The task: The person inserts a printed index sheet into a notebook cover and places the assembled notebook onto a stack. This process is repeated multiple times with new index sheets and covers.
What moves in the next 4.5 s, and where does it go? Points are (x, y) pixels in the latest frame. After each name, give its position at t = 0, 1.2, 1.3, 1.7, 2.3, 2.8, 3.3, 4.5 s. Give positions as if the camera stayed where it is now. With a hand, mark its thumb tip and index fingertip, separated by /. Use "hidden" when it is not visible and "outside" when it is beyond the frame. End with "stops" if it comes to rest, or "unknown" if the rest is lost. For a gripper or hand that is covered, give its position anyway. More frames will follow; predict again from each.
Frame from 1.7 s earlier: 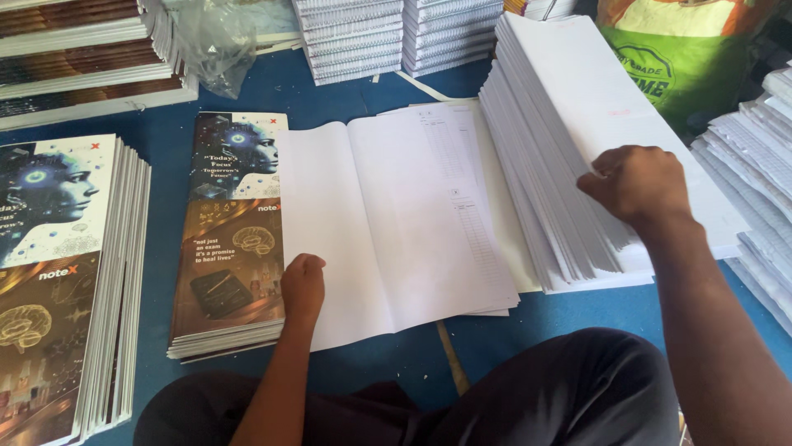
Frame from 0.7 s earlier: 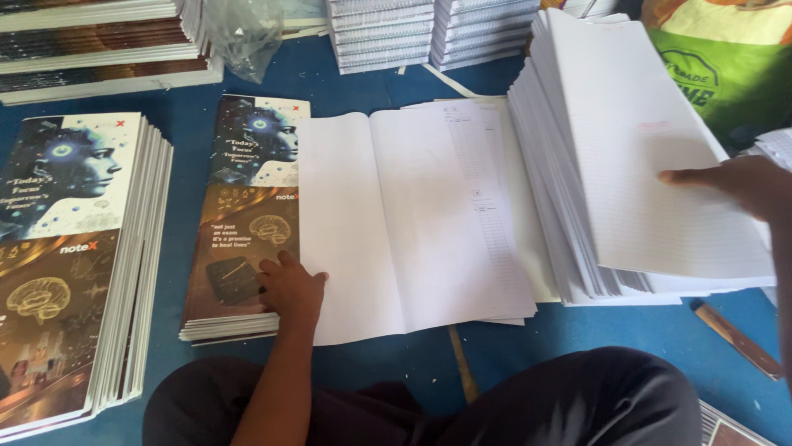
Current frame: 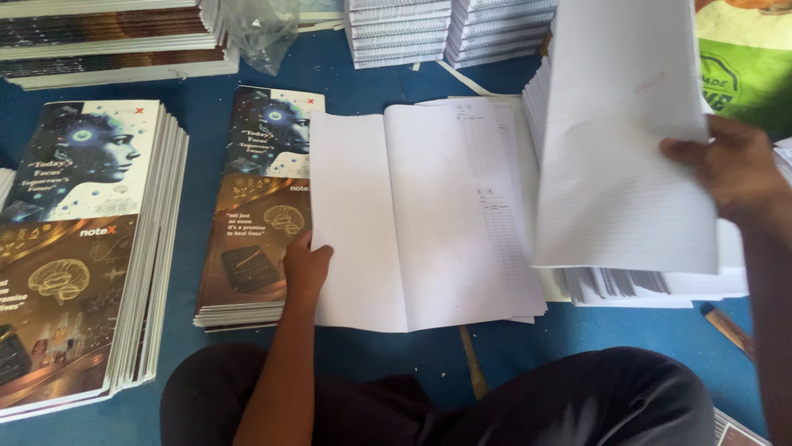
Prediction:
folded printed index sheet: (396, 221) (396, 228) (403, 224) (417, 217) (402, 209) stops
folded bundle of ruled pages: (625, 130) (446, 206) (455, 207) hidden hidden hidden hidden hidden
left hand: (328, 248)/(324, 238) (382, 236)/(387, 235) (373, 239)/(366, 226) (365, 232)/(352, 223) (348, 207)/(354, 194) (342, 207)/(347, 192) (342, 204)/(357, 206) (351, 205)/(361, 207)
right hand: (666, 143)/(667, 138) (457, 236)/(457, 224) (457, 239)/(457, 228) (456, 235)/(452, 222) (449, 235)/(444, 221) (446, 241)/(441, 221) (447, 243)/(442, 223) (446, 249)/(441, 232)

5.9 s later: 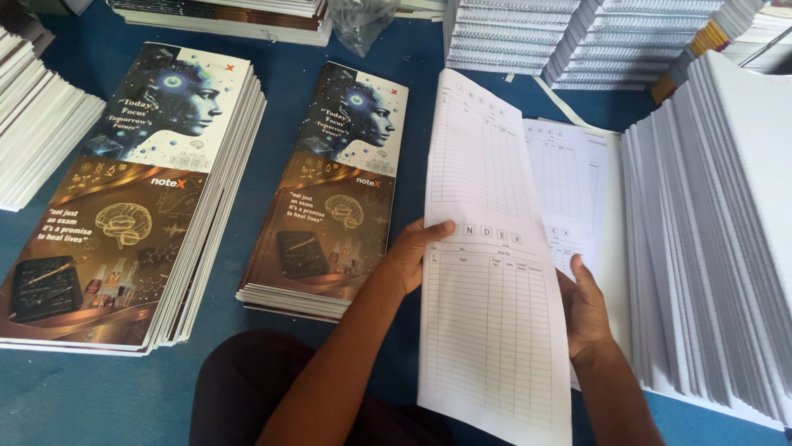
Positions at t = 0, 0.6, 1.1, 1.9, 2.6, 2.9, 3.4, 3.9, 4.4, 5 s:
folded printed index sheet: (493, 245) (516, 238) (500, 271) (500, 267) (525, 262) (529, 268) (533, 269) (534, 269) (552, 263) (609, 256)
printed noteX notebook cover: (342, 173) (342, 173) (342, 173) (342, 173) (342, 173) (344, 177) (347, 178) (348, 176) (380, 185) (454, 210)
left hand: (451, 226)/(459, 222) (473, 221)/(477, 216) (455, 272)/(456, 271) (454, 268)/(457, 266) (396, 259)/(361, 220) (392, 252)/(385, 220) (387, 259)/(383, 230) (384, 259)/(380, 220) (406, 256)/(398, 206) (488, 293)/(467, 237)
right hand: (571, 257)/(531, 271) (550, 261)/(561, 234) (529, 280)/(535, 276) (527, 284)/(536, 274) (554, 288)/(552, 271) (558, 292)/(554, 274) (561, 292)/(561, 277) (562, 292)/(564, 276) (582, 285)/(581, 267) (648, 286)/(649, 276)

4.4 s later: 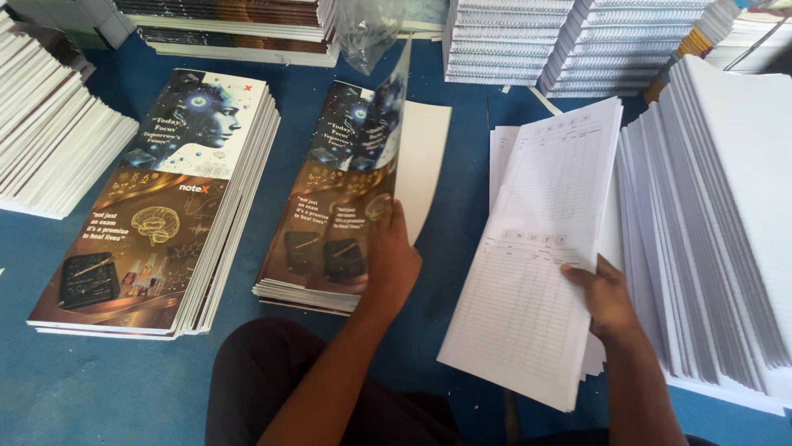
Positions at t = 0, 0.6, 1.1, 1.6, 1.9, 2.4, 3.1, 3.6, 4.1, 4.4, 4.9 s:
folded printed index sheet: (538, 248) (589, 238) (603, 235) (551, 231) (531, 242) hidden hidden hidden hidden hidden hidden
printed noteX notebook cover: (377, 183) (443, 200) (450, 214) (452, 216) (466, 215) (498, 240) (496, 228) stops
left hand: (403, 246)/(393, 200) (476, 274)/(455, 223) (458, 268)/(469, 232) (468, 275)/(481, 237) (481, 281)/(497, 246) (522, 310)/(527, 279) (435, 228)/(433, 209) (437, 226)/(436, 206) stops
right hand: (565, 266)/(566, 251) (625, 263)/(629, 256) (653, 255)/(644, 246) (573, 251)/(578, 232) (537, 259)/(535, 244) (540, 263)/(531, 248) (541, 264)/(536, 241) (544, 265)/(537, 246) (549, 260)/(540, 249) (541, 261)/(536, 250) (537, 265)/(534, 256)

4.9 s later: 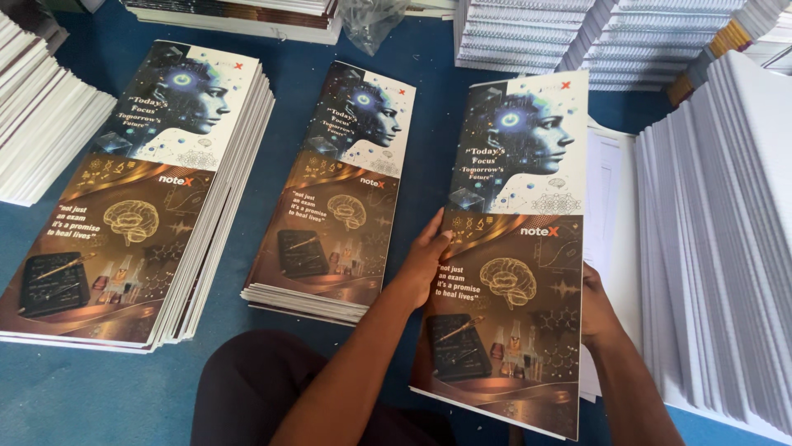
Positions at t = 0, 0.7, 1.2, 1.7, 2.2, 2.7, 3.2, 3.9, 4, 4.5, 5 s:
printed noteX notebook cover: (512, 229) (501, 251) (503, 255) (507, 254) (498, 257) (497, 250) (477, 214) (256, 147) (224, 148) (145, 172) (150, 178)
left hand: (450, 233)/(445, 211) (455, 256)/(441, 229) (457, 255)/(444, 230) (460, 258)/(460, 247) (460, 297)/(457, 267) (455, 290)/(457, 255) (419, 249)/(423, 212) (165, 181)/(176, 143) (124, 184)/(138, 144) (40, 207)/(44, 174) (57, 212)/(51, 184)
right hand: (550, 277)/(547, 267) (542, 274)/(531, 268) (574, 260)/(553, 270) (541, 283)/(537, 272) (530, 293)/(527, 298) (520, 285)/(521, 277) (519, 248)/(514, 250) (264, 193)/(269, 182) (224, 196)/(229, 183) (131, 219)/(146, 205) (140, 222)/(166, 213)

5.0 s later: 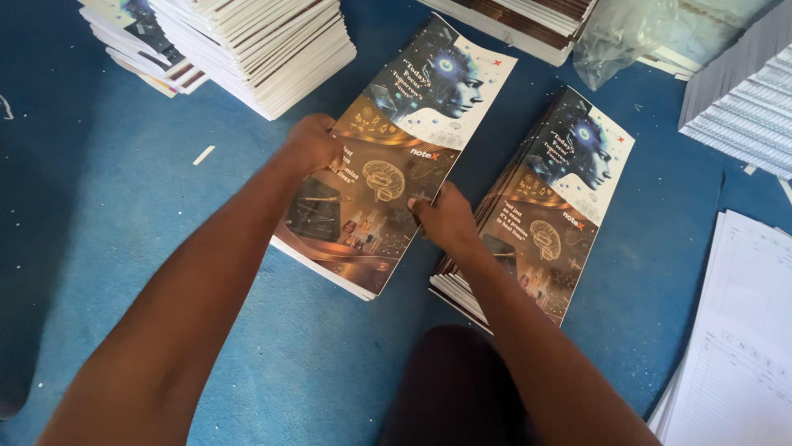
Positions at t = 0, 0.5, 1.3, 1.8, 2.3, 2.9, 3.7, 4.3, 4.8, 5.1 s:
folded printed index sheet: (749, 341) (749, 341) (749, 341) (749, 341) (749, 341) (749, 341) (745, 357) (713, 333) (698, 333) (677, 330)
left hand: (340, 165)/(339, 139) (339, 170)/(325, 151) (398, 160)/(394, 126) (586, 229)/(572, 222) (706, 356)/(702, 340) outside outside (726, 339)/(692, 326) (667, 324)/(656, 289) (642, 324)/(630, 307)
right hand: (412, 201)/(426, 198) (407, 206)/(427, 199) (535, 219)/(551, 193) (668, 317)/(688, 288) outside outside outside outside/(769, 413) (744, 442)/(790, 426) (699, 443)/(735, 425)

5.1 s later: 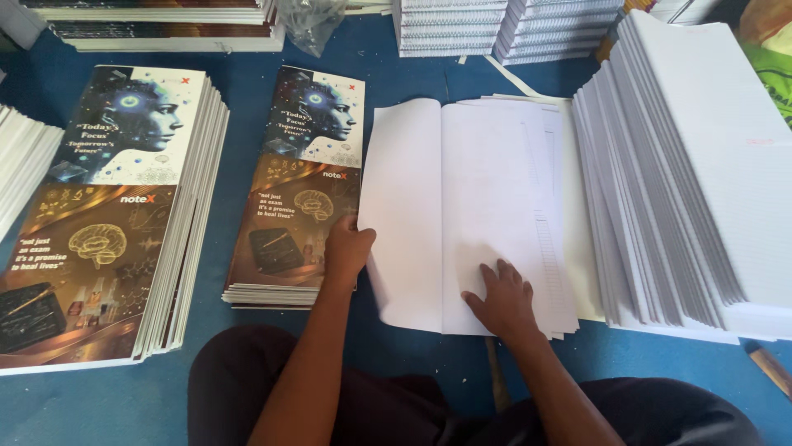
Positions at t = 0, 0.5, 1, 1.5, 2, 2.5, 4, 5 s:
folded printed index sheet: (445, 217) (441, 218) (447, 214) (449, 218) (449, 217) (450, 216) (450, 216) (423, 213)
folded bundle of ruled pages: (728, 155) (728, 155) (728, 155) (742, 151) (736, 150) (730, 154) (627, 141) (494, 193)
left hand: (370, 232)/(365, 223) (353, 243)/(345, 226) (372, 233)/(364, 218) (392, 231)/(395, 223) (395, 233)/(397, 224) (384, 240)/(353, 224) (406, 267)/(364, 234) (381, 256)/(376, 247)
right hand: (467, 294)/(487, 265) (467, 297)/(484, 267) (498, 263)/(512, 238) (667, 212)/(718, 177) (721, 204)/(725, 191) (710, 185)/(743, 180) (657, 166)/(655, 148) (518, 212)/(526, 201)

